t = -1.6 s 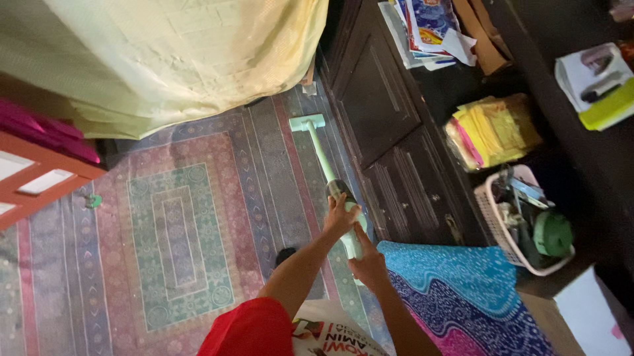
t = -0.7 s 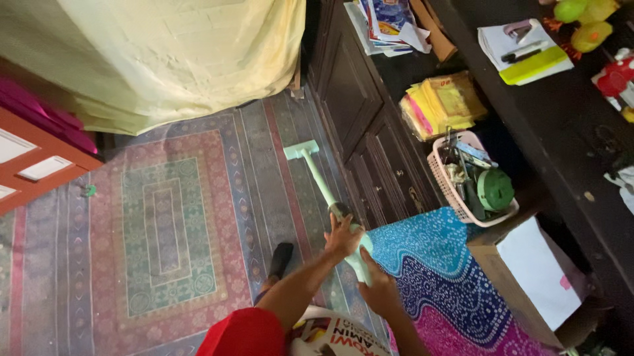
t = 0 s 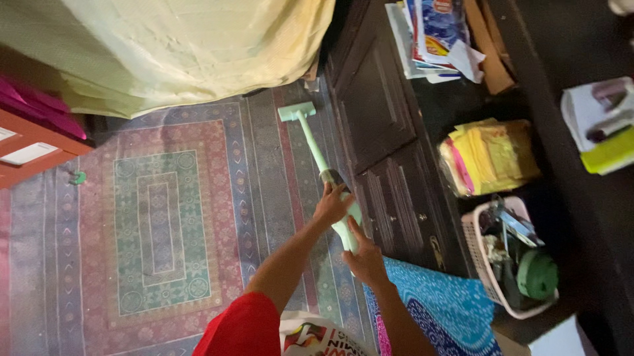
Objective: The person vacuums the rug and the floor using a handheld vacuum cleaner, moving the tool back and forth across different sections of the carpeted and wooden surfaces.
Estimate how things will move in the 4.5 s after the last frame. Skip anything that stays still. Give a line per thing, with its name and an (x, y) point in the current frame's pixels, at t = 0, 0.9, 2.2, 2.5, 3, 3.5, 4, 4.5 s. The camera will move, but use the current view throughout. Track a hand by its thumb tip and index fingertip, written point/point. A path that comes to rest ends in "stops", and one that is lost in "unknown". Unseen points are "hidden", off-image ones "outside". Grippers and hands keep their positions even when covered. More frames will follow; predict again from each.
mint green stick vacuum cleaner: (330, 180) (325, 193) (324, 191) (312, 166) (312, 178) (317, 229) (328, 272) (323, 259)
left hand: (350, 197)/(342, 186) (342, 217)/(346, 210) (339, 217)/(346, 206) (326, 200)/(335, 188) (327, 209)/(334, 199) (332, 249)/(341, 239) (348, 296)/(355, 281) (344, 280)/(348, 272)
right hand: (347, 255)/(355, 218) (340, 273)/(347, 234) (333, 268)/(342, 225) (316, 237)/(329, 199) (317, 254)/(328, 214) (324, 324)/(337, 273) outside/(354, 331) outside/(346, 311)

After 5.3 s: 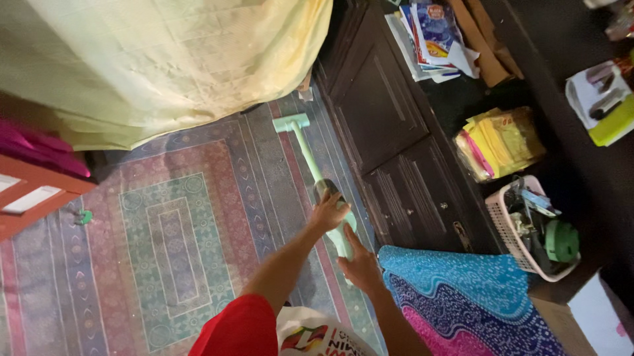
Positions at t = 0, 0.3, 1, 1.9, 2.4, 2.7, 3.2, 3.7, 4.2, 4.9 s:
mint green stick vacuum cleaner: (326, 190) (321, 171) (332, 220) (333, 236) (311, 186) (304, 166) (306, 177) (319, 217) (336, 253) (319, 217)
left hand: (342, 218)/(353, 209) (342, 198)/(346, 190) (350, 243)/(356, 231) (354, 254)/(359, 245) (337, 200)/(326, 189) (329, 189)/(331, 183) (327, 204)/(331, 197) (343, 234)/(345, 229) (358, 275)/(361, 267) (341, 237)/(345, 228)
right hand: (341, 261)/(349, 224) (335, 236)/(344, 201) (350, 302)/(358, 261) (357, 324)/(364, 276) (331, 257)/(338, 217) (319, 231)/(328, 195) (320, 246)/(330, 207) (344, 298)/(347, 253) (363, 350)/(367, 298) (337, 293)/(342, 251)

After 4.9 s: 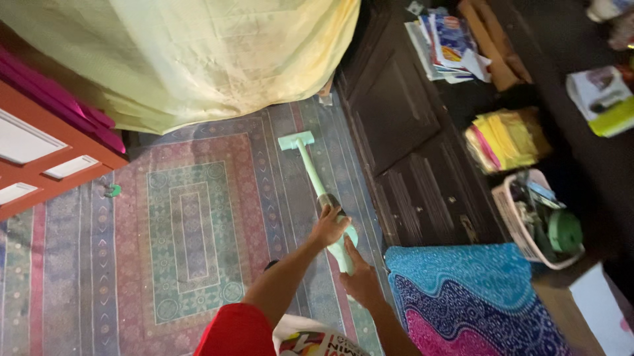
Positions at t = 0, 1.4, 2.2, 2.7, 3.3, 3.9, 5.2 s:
mint green stick vacuum cleaner: (329, 203) (318, 211) (333, 258) (322, 214) (310, 168) (311, 192) (316, 232)
left hand: (348, 227)/(352, 219) (337, 225)/(331, 214) (358, 273)/(345, 255) (345, 234)/(345, 228) (326, 197)/(334, 189) (329, 218)/(333, 212) (337, 244)/(326, 231)
right hand: (342, 271)/(349, 230) (324, 280)/(336, 241) outside/(360, 303) (334, 288)/(341, 245) (322, 232)/(329, 196) (318, 261)/(326, 220) (333, 320)/(337, 270)

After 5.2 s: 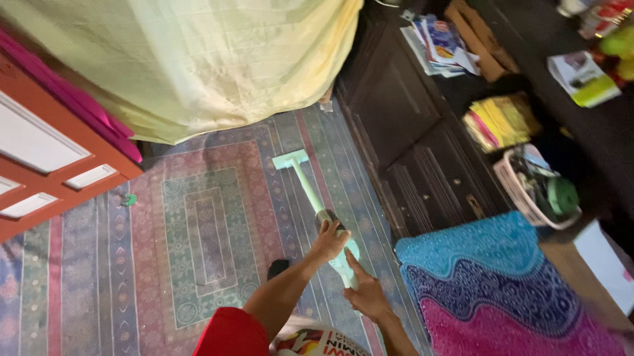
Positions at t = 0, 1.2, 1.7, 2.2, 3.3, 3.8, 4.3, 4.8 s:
mint green stick vacuum cleaner: (327, 220) (302, 172) (313, 205) (321, 227) (289, 152) (294, 180) (301, 225) (307, 245)
left hand: (346, 232)/(334, 222) (317, 192)/(320, 187) (330, 222)/(327, 213) (343, 237)/(331, 226) (308, 163)/(301, 157) (310, 204)/(319, 193) (317, 237)/(309, 226) (329, 253)/(317, 239)
right hand: (349, 294)/(350, 249) (317, 229)/(318, 194) (333, 273)/(333, 230) (344, 309)/(350, 263) (304, 204)/(310, 177) (311, 241)/(313, 207) (318, 303)/(320, 259) (330, 334)/(328, 282)

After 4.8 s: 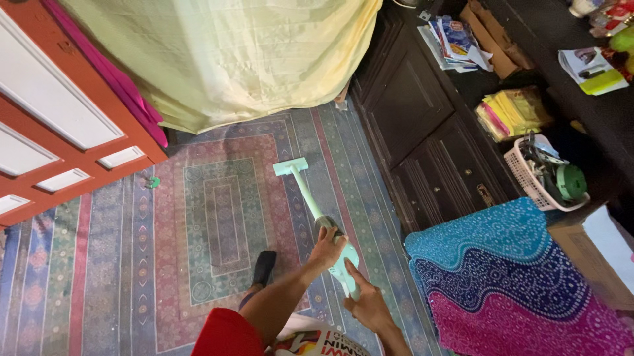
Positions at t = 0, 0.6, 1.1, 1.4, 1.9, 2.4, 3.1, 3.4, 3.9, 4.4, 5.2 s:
mint green stick vacuum cleaner: (326, 226) (312, 186) (296, 151) (294, 141) (298, 171) (307, 206) (314, 227) (307, 206) (293, 165) (287, 143) (286, 187)
left hand: (345, 236)/(332, 224) (331, 197)/(321, 190) (315, 172)/(318, 166) (312, 157)/(307, 151) (316, 185)/(310, 180) (324, 218)/(316, 210) (337, 242)/(338, 236) (327, 227)/(332, 220) (315, 183)/(317, 180) (307, 166)/(310, 160) (309, 206)/(311, 201)
right hand: (348, 304)/(347, 258) (332, 248)/(333, 212) (305, 199)/(311, 172) (303, 190)/(310, 163) (309, 229)/(315, 200) (318, 273)/(321, 230) (328, 300)/(335, 257) (321, 274)/(328, 231) (303, 219)/(309, 184) (291, 187)/(300, 158) (297, 247)/(302, 211)

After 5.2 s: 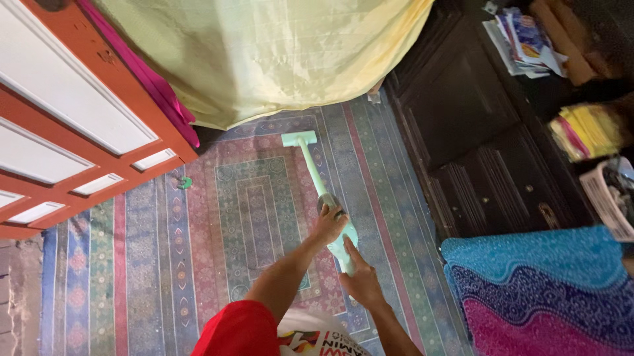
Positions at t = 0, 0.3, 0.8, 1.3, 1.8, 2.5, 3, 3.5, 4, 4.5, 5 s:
mint green stick vacuum cleaner: (328, 204) (335, 227) (342, 244) (335, 203) (321, 158) (321, 165) (325, 207) (339, 237) (332, 213) (317, 167) (315, 163)
left hand: (348, 222)/(350, 216) (350, 237)/(345, 227) (363, 259)/(364, 254) (355, 214)/(347, 206) (343, 178)/(347, 170) (340, 179)/(333, 174) (346, 218)/(338, 208) (356, 247)/(350, 236) (355, 225)/(354, 218) (342, 183)/(340, 179) (334, 185)/(338, 179)
right hand: (344, 275)/(350, 235) (352, 311)/(358, 264) (357, 334)/(371, 286) (354, 275)/(360, 232) (337, 217)/(345, 185) (336, 224)/(344, 190) (345, 280)/(350, 239) (363, 329)/(367, 280) (358, 291)/(362, 250) (335, 226)/(340, 191) (331, 225)/(337, 191)

